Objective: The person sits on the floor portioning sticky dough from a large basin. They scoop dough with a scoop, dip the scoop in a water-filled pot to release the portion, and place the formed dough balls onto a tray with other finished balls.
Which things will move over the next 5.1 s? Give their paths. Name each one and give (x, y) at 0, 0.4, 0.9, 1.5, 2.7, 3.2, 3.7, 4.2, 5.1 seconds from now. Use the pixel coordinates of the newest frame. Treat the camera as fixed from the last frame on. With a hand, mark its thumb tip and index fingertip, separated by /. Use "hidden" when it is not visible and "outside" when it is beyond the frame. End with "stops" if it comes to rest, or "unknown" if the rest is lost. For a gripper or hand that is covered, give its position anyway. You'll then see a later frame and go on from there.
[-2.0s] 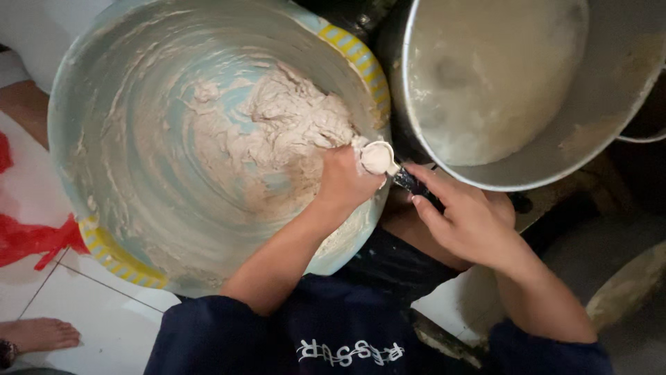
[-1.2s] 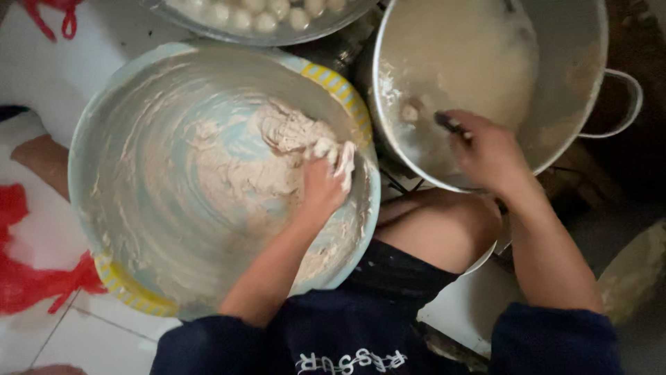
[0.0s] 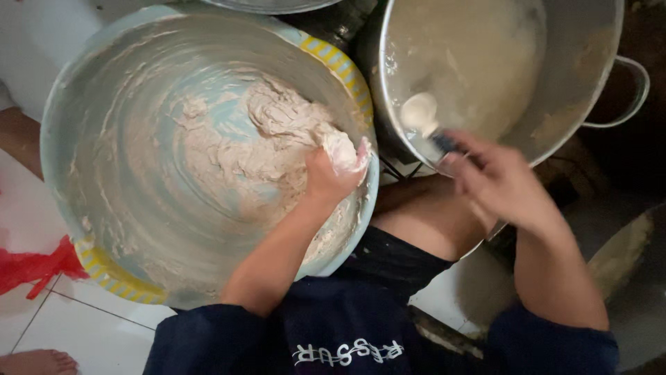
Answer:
black-handled scoop: (434, 132) (385, 175) (451, 113) (385, 179) (408, 156) (400, 156) (441, 129) (386, 177) (402, 159)
left hand: (364, 144)/(350, 156) (369, 161)/(361, 148) (352, 149)/(345, 151) (342, 161)/(328, 153) (369, 151)/(353, 148) (354, 162)/(337, 149) (357, 151)/(344, 153) (357, 166)/(348, 157) (378, 155)/(362, 148)
right hand: (452, 161)/(441, 136) (412, 194)/(392, 167) (463, 138)/(462, 112) (406, 197)/(390, 168) (433, 177)/(420, 156) (422, 182)/(406, 155) (450, 160)/(448, 135) (407, 192)/(388, 176) (429, 181)/(417, 154)

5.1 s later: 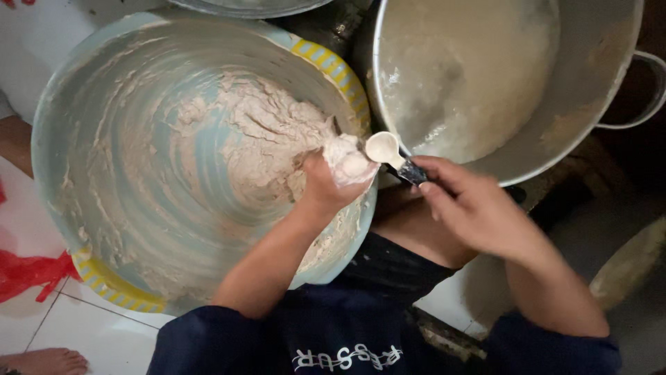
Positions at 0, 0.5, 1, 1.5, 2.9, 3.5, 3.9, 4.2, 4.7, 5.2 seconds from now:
black-handled scoop: (401, 165) (430, 132) (393, 171) (438, 124) (433, 92) (390, 168) (430, 125) (437, 132) (407, 159) (424, 151)
left hand: (377, 160)/(360, 153) (347, 141)/(330, 130) (379, 170)/(365, 158) (349, 157)/(340, 155) (343, 161)/(331, 150) (376, 162)/(362, 153) (348, 139)/(339, 135) (363, 147)/(347, 154) (353, 158)/(346, 149) (367, 165)/(353, 167)
right hand: (429, 188)/(417, 159) (444, 163)/(441, 128) (417, 199)/(407, 163) (457, 155)/(452, 119) (445, 118)/(448, 83) (414, 194)/(408, 163) (449, 153)/(448, 124) (454, 164)/(446, 138) (434, 189)/(419, 153) (442, 179)/(438, 145)

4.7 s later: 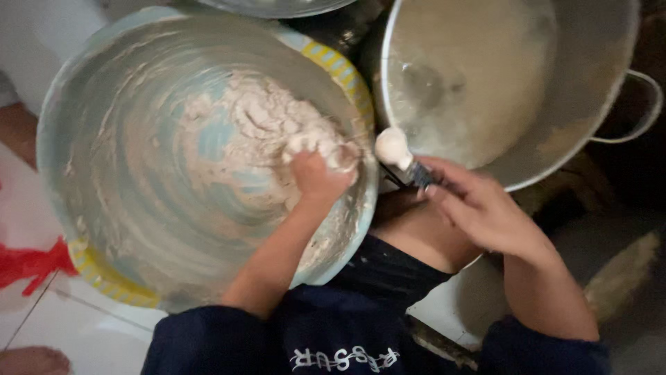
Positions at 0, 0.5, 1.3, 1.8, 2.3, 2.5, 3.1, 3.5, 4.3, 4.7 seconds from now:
black-handled scoop: (408, 165) (424, 158) (484, 91) (475, 140) (438, 153) (429, 156) (387, 170) (366, 183) (405, 196) (461, 105)
sticky dough mass: (279, 130) (278, 137) (276, 124) (290, 153) (290, 153) (290, 153) (285, 146) stops
left hand: (353, 163)/(347, 153) (367, 169)/(354, 172) (356, 132)/(346, 122) (301, 249)/(301, 241) (225, 236)/(235, 228) (226, 223)/(237, 217) (274, 157)/(280, 135) (141, 108)/(133, 111) (176, 125)/(156, 107) (334, 159)/(314, 137)
right hand: (433, 195)/(419, 160) (441, 185)/(438, 152) (497, 116)/(499, 89) (475, 177)/(479, 148) unknown

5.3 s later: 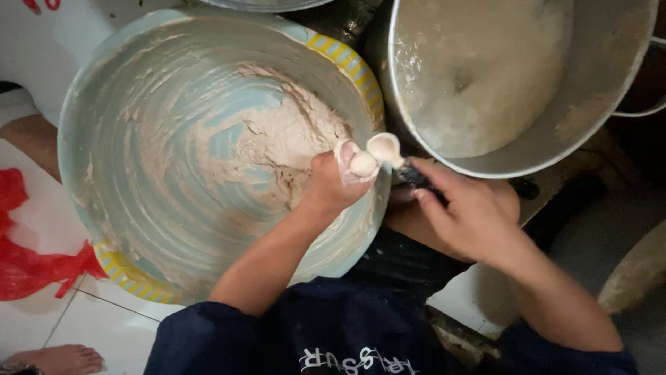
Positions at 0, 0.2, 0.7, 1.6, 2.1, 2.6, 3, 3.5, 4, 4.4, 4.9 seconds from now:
black-handled scoop: (402, 167) (388, 176) (457, 115) (422, 146) (451, 84) (431, 147) (395, 172) (463, 111) (393, 173) (456, 89) (455, 127)
sticky dough mass: (295, 138) (294, 135) (294, 138) (305, 150) (302, 148) (297, 130) (291, 131) (291, 133) (286, 132) (299, 144) (295, 132)
left hand: (378, 165)/(361, 159) (372, 169)/(359, 159) (363, 149)/(350, 152) (295, 151)/(291, 138) (314, 178)/(295, 154) (383, 155)/(361, 151) (372, 164)/(359, 152) (360, 147)/(345, 149) (351, 166)/(348, 153) (316, 196)/(305, 177) (379, 141)/(362, 147)
right hand: (419, 197)/(413, 164) (410, 198)/(399, 167) (469, 144)/(469, 117) (443, 173)/(429, 145) (468, 113)/(469, 85) (458, 168)/(447, 148) (422, 190)/(408, 161) (470, 148)/(467, 121) (420, 193)/(401, 167) (470, 120)/(467, 86) (461, 157)/(460, 137)

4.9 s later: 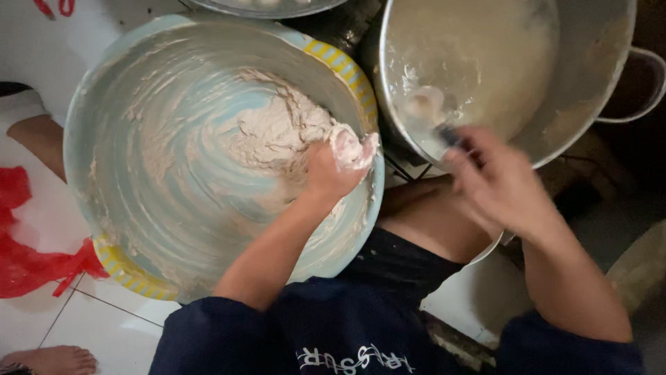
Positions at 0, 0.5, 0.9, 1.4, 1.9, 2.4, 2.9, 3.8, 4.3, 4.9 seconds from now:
black-handled scoop: (443, 127) (401, 155) (449, 113) (385, 174) (447, 96) (405, 163) (420, 137) (418, 141) (443, 101) (387, 173)
sticky dough mass: (289, 130) (288, 132) (286, 135) (287, 137) (306, 139) (295, 135) (297, 128) (308, 151) (304, 152) (292, 147)
left hand: (372, 142)/(356, 147) (362, 156)/(344, 146) (355, 146)/(344, 154) (370, 168)/(364, 152) (299, 135)/(273, 129) (375, 152)/(358, 154) (351, 144)/(331, 142) (302, 137)/(279, 127) (336, 149)/(336, 131) (374, 166)/(368, 155)
right hand: (449, 156)/(449, 137) (424, 176)/(412, 148) (457, 145)/(455, 121) (408, 195)/(394, 170) (463, 117)/(465, 92) (435, 181)/(429, 160) (441, 166)/(431, 140) (446, 167)/(434, 136) (452, 131)/(456, 100) (409, 194)/(398, 166)

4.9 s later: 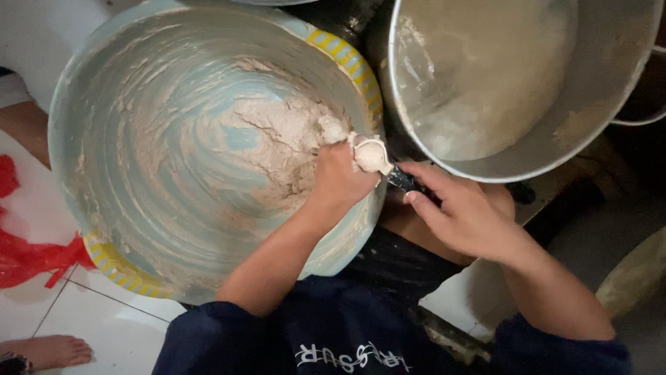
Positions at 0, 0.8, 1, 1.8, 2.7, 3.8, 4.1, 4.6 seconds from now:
black-handled scoop: (390, 172) (413, 157) (395, 170) (444, 89) (432, 126) (428, 126) (447, 91) (409, 161)
sticky dough mass: (291, 141) (295, 140) (293, 138) (305, 136) (299, 135) (312, 144) (307, 145) (294, 137)
left hand: (376, 162)/(370, 151) (380, 153)/(364, 152) (381, 164)/(371, 153) (340, 145)/(328, 131) (364, 143)/(349, 136) (303, 109)/(275, 104) (324, 139)/(303, 127) (383, 152)/(361, 149)
right hand: (413, 194)/(402, 164) (438, 188)/(430, 150) (418, 197)/(407, 162) (457, 116)/(462, 89) (452, 161)/(443, 133) (450, 157)/(436, 126) (465, 117)/(466, 84) (441, 185)/(433, 158)

